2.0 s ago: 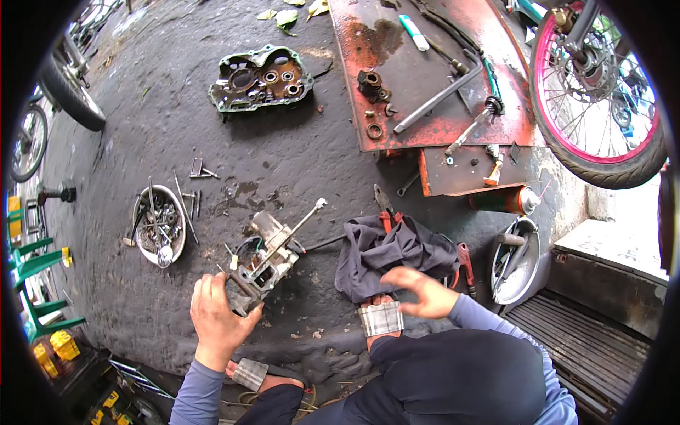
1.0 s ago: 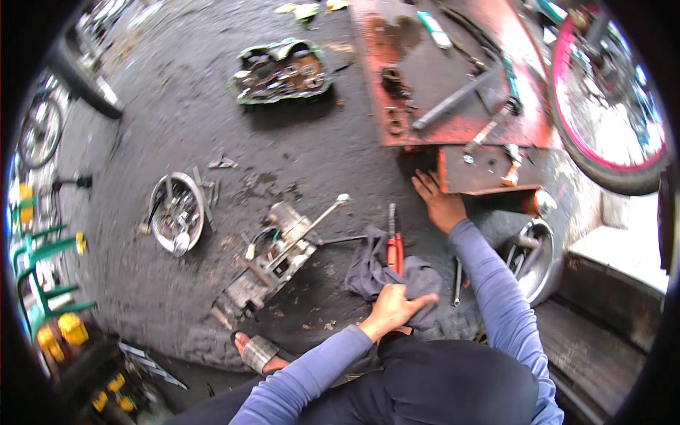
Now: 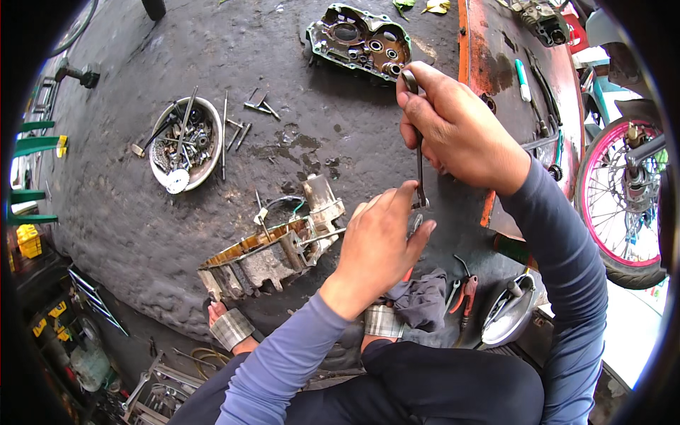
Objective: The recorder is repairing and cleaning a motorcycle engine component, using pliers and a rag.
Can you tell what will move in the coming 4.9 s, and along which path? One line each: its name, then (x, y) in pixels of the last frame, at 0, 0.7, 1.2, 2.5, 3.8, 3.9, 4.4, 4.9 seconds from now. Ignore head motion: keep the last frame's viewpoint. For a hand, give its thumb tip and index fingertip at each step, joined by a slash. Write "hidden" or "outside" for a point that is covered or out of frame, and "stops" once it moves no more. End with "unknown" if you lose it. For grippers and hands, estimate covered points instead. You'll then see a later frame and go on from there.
dark steel wrench: (419, 143) (407, 142) (405, 141) (404, 146) (421, 194) (423, 189) (416, 157) (408, 152)
left hand: (429, 223)/(414, 184) (425, 214)/(408, 187) (301, 278)/(286, 225) (301, 276)/(286, 226) (306, 281)/(294, 231) (305, 279)/(292, 229) (302, 275)/(289, 225) (301, 275)/(287, 225)
right hand: (402, 96)/(409, 101) (379, 97)/(390, 113) (375, 57)/(392, 101) (362, 84)/(363, 102) (437, 194)/(419, 187) (438, 165)/(416, 166) (420, 112)/(398, 141) (409, 107)/(391, 134)

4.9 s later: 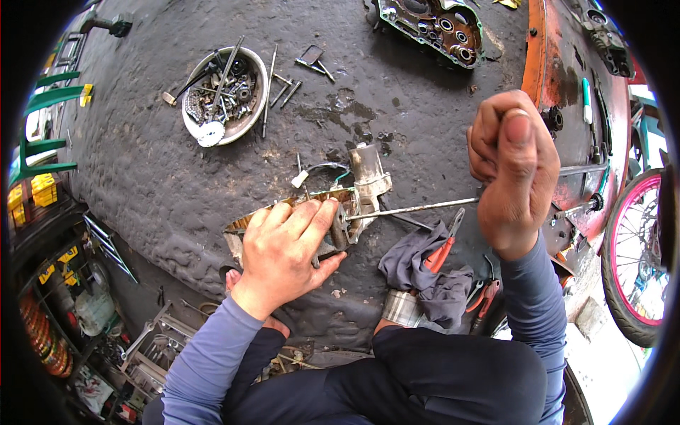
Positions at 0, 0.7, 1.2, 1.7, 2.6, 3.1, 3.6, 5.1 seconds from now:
silver engine crankcase with long stud: (317, 210) (322, 214) (314, 212) (314, 211) (319, 213) (330, 198) (330, 187) (311, 210)
dark steel wrench: (499, 159) (509, 170) (476, 148) (471, 153) (487, 131) (481, 101) (470, 90) (463, 165)
left hand: (337, 254)/(333, 200) (338, 254)/(334, 202) (338, 257)/(334, 201) (340, 257)/(339, 205) (333, 254)/(336, 200) (319, 230)/(323, 167) (309, 217)/(313, 155) (340, 266)/(341, 213)
right hand: (522, 116)/(482, 132) (555, 150)/(500, 139) (481, 64)/(472, 107) (446, 86)/(448, 114) (457, 130)/(476, 158) (439, 106)/(466, 120) (430, 91)/(453, 95) (459, 139)/(453, 181)

